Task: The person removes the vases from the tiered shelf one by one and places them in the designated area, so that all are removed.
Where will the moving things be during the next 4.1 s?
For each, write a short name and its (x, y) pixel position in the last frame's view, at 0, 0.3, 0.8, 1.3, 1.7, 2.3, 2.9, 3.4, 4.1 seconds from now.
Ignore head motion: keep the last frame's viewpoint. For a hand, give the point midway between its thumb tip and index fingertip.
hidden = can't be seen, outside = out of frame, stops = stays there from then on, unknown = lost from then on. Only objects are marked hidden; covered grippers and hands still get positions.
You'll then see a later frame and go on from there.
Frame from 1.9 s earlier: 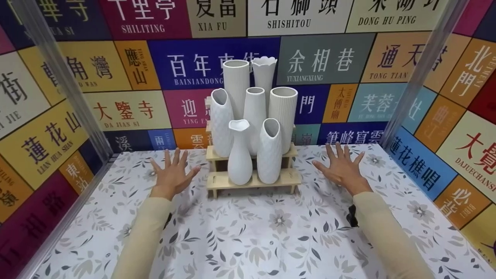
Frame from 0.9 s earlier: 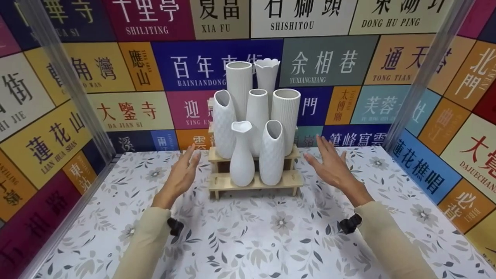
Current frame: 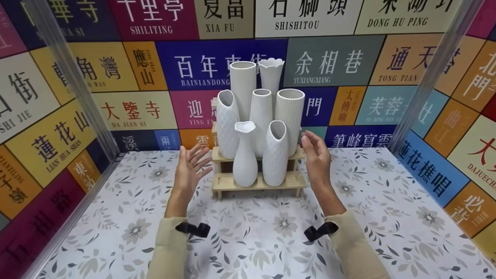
white diamond-textured vase with slanted mouth: (275, 154) (275, 154) (275, 154) (275, 154) (275, 154) (275, 154) (275, 154) (279, 155) (314, 149)
left hand: (199, 141) (203, 153) (203, 164) (210, 176) (216, 180) stops
right hand: (310, 132) (308, 134) (301, 141) (293, 145) (290, 149) (285, 153) (282, 155) (286, 155) (319, 150)

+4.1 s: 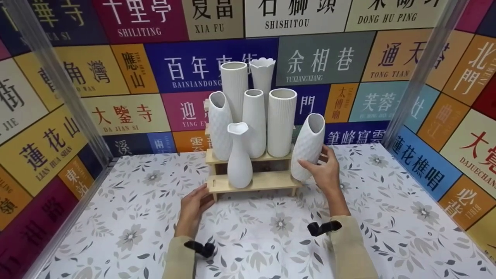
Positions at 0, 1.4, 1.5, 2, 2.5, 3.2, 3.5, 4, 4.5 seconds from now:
white diamond-textured vase with slanted mouth: (308, 148) (333, 150) (336, 149) (356, 150) (364, 149) stops
right hand: (313, 149) (339, 148) (343, 148) (363, 149) (370, 149) (374, 148) (375, 148) (374, 149) (369, 141)

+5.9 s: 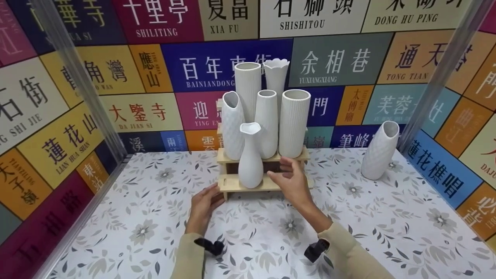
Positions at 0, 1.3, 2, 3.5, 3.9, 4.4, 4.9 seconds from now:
white bulbous vase with narrow neck and wavy rim: (250, 157) (251, 158) (252, 160) (339, 158) (351, 161) (356, 159) (359, 158)
right hand: (280, 161) (258, 160) (258, 165) (343, 161) (356, 163) (361, 162) (364, 164)

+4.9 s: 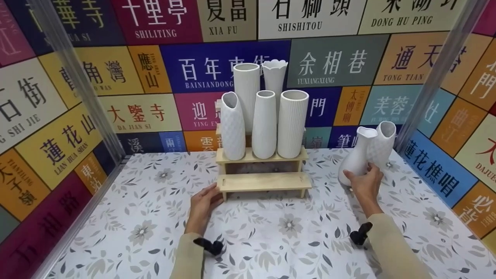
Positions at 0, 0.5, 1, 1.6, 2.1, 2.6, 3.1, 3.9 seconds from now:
right hand: (362, 163) (363, 162) (362, 160) (359, 159) (350, 144) (325, 129) (308, 125) (299, 125)

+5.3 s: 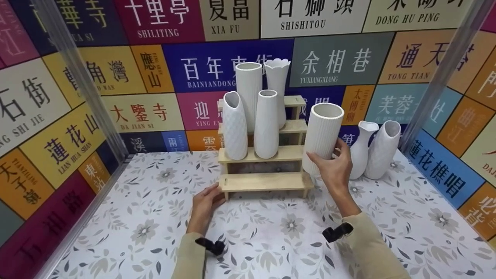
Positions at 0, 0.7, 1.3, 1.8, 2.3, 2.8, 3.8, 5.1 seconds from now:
white ribbed cylindrical vase: (322, 140) (366, 155) (396, 167) (409, 170) (411, 166) (409, 164) stops
right hand: (327, 142) (372, 156) (399, 169) (413, 170) (416, 167) (414, 165) (419, 168) (298, 125)

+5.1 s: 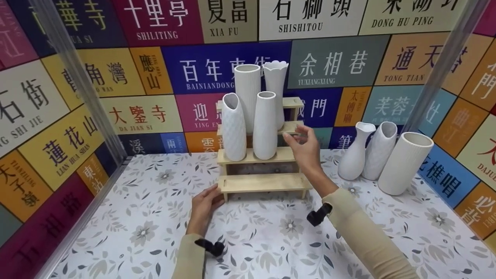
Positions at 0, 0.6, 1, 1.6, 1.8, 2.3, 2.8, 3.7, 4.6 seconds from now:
white smooth tapered vase: (265, 126) (265, 126) (265, 126) (265, 126) (267, 126) (271, 132) (291, 143) (345, 144) (373, 158)
right hand: (296, 126) (276, 128) (274, 131) (272, 133) (273, 133) (277, 140) (297, 151) (348, 152) (375, 165)

